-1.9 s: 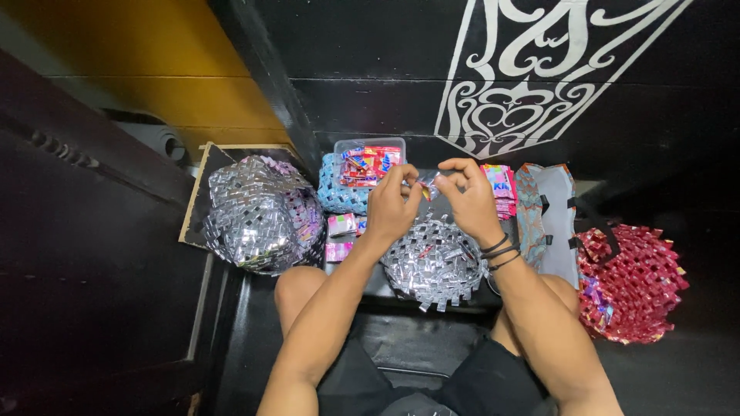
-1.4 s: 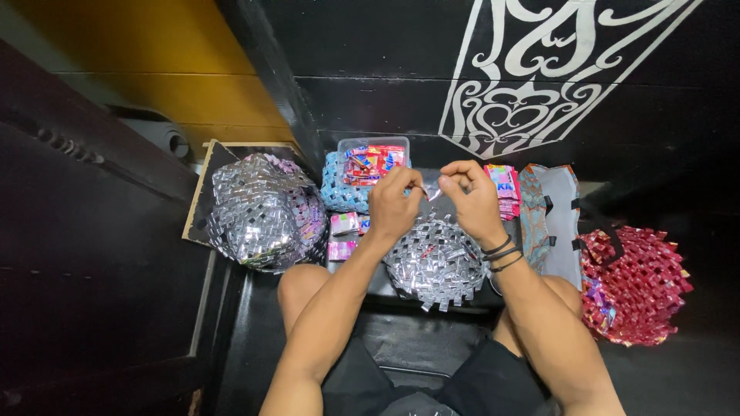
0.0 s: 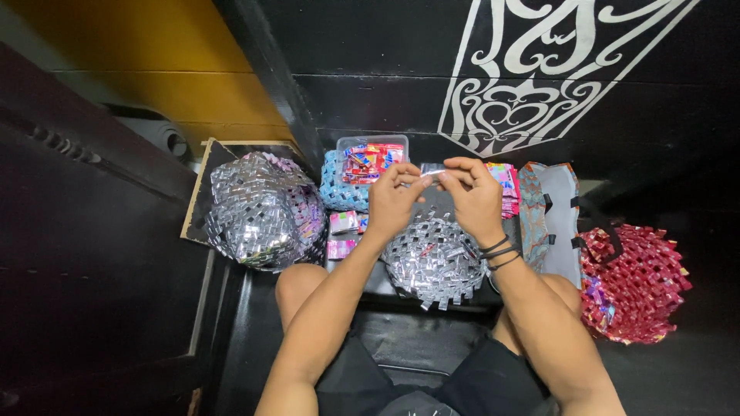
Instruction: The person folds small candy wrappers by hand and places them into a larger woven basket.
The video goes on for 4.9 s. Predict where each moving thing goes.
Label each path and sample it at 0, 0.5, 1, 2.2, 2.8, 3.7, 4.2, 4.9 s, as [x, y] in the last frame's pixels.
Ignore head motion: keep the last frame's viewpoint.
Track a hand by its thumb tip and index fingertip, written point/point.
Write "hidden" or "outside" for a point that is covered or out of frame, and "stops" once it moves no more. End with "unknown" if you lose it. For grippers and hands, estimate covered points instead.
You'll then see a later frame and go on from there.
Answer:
right hand: [443, 175]/[447, 162] [437, 177]/[441, 174] [440, 175]/[443, 177] [441, 178]/[442, 180] [444, 187]/[433, 165] [435, 179]/[435, 177] [437, 182]/[437, 183] [439, 186]/[441, 194]

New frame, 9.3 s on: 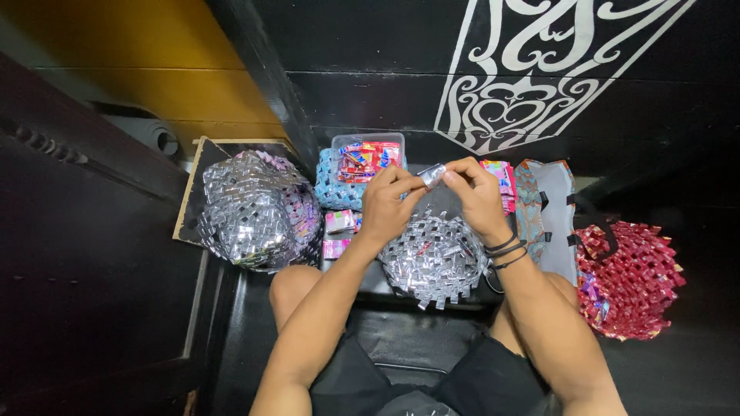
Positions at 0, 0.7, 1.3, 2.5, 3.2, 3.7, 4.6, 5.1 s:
small silver foil wrapper: [431, 176] [422, 169] [428, 176] [426, 180] [429, 178] [428, 181] [452, 182] [439, 185]
left hand: [425, 188]/[425, 183] [425, 173]/[420, 186] [429, 184]/[427, 188] [434, 187]/[425, 185] stops
right hand: [445, 174]/[442, 174] [430, 182]/[433, 176] [432, 185]/[438, 182] [434, 188]/[435, 193] [438, 186]/[438, 184] [432, 190]/[436, 185] [454, 177]/[453, 182] [445, 181]/[441, 185]

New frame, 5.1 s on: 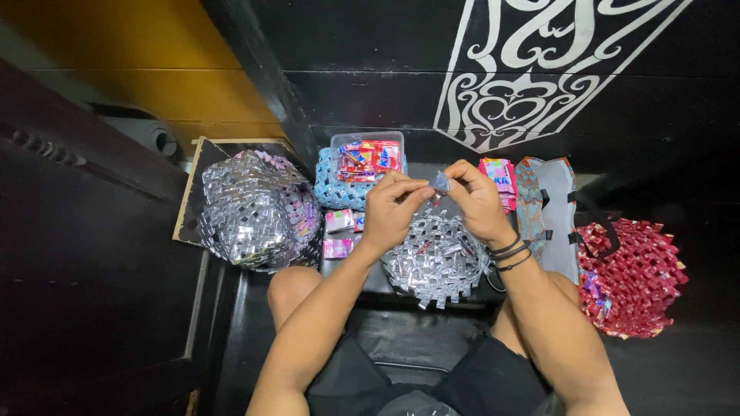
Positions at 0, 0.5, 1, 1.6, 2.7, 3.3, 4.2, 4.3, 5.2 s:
small silver foil wrapper: [438, 184] [437, 206] [434, 190] [430, 189] [426, 185] [427, 184] [426, 185] [427, 188] [427, 198]
left hand: [432, 190]/[427, 181] [432, 205]/[424, 210] [427, 193]/[430, 179] [427, 192]/[428, 182] [427, 190]/[423, 176] [424, 187]/[422, 174] [425, 191]/[426, 173] [425, 190]/[428, 178] [423, 192]/[426, 190]
right hand: [443, 181]/[440, 184] [439, 208]/[446, 210] [439, 191]/[441, 182] [436, 189]/[436, 180] [436, 186]/[437, 175] [437, 186]/[438, 172] [434, 190]/[436, 181] stops

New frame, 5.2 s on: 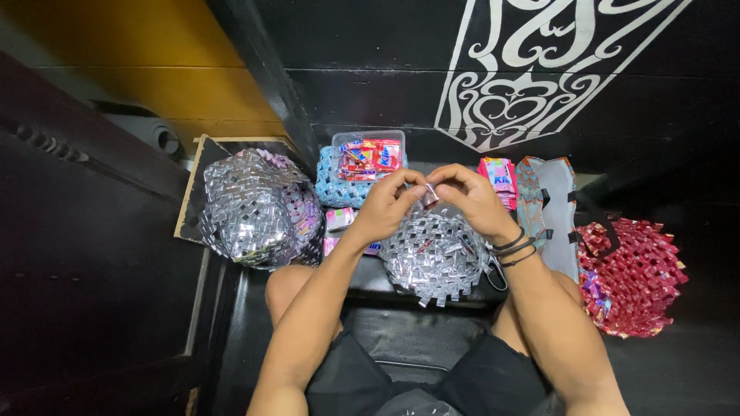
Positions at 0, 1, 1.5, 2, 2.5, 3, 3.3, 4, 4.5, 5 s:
small silver foil wrapper: [428, 195] [428, 203] [427, 211] [443, 207] [442, 208] [438, 210] [436, 209] [437, 202] [438, 204] [424, 209]
left hand: [424, 189]/[427, 187] [419, 191]/[421, 177] [420, 186]/[420, 182] [440, 205]/[440, 195] [439, 206]/[439, 200] [434, 208]/[433, 209] [426, 203]/[426, 202] [435, 204]/[435, 193] [435, 203]/[436, 200] [419, 208]/[416, 204]
right hand: [436, 189]/[432, 180] [440, 202]/[436, 199] [442, 205]/[442, 212] [447, 200]/[448, 209] [444, 203]/[448, 213] [446, 203]/[452, 211] [445, 201]/[450, 209] [442, 197]/[445, 202] [443, 200]/[446, 205] [430, 203]/[428, 200]

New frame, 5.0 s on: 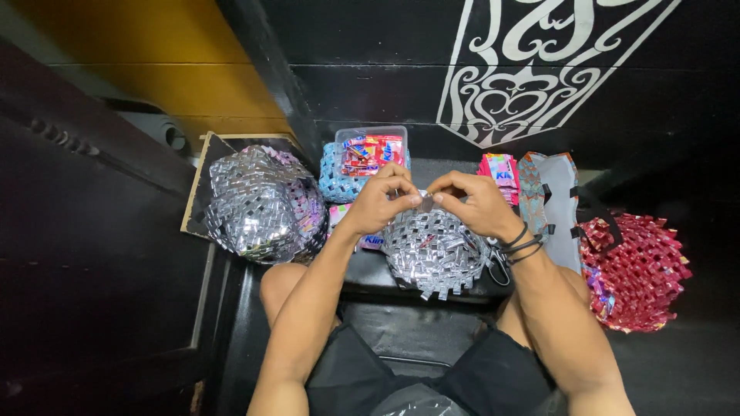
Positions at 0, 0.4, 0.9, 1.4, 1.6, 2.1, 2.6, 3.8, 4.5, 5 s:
small silver foil wrapper: [425, 201] [420, 203] [422, 203] [426, 205] [420, 200] [419, 181] [413, 181] [417, 183] [417, 186] [402, 169]
left hand: [421, 200]/[418, 197] [418, 205]/[412, 204] [417, 198]/[411, 201] [417, 198]/[412, 203] [414, 195]/[410, 197] [413, 186]/[412, 173] [414, 186]/[412, 171] [415, 180]/[414, 174] [416, 183]/[414, 180] [389, 169]/[389, 166]
right hand: [432, 195]/[430, 192] [427, 205]/[425, 206] [428, 200]/[427, 203] [434, 198]/[432, 199] [428, 200]/[427, 198] [430, 183]/[431, 170] [426, 182]/[426, 169] [425, 180]/[424, 179] [423, 183]/[425, 183] [445, 170]/[448, 162]

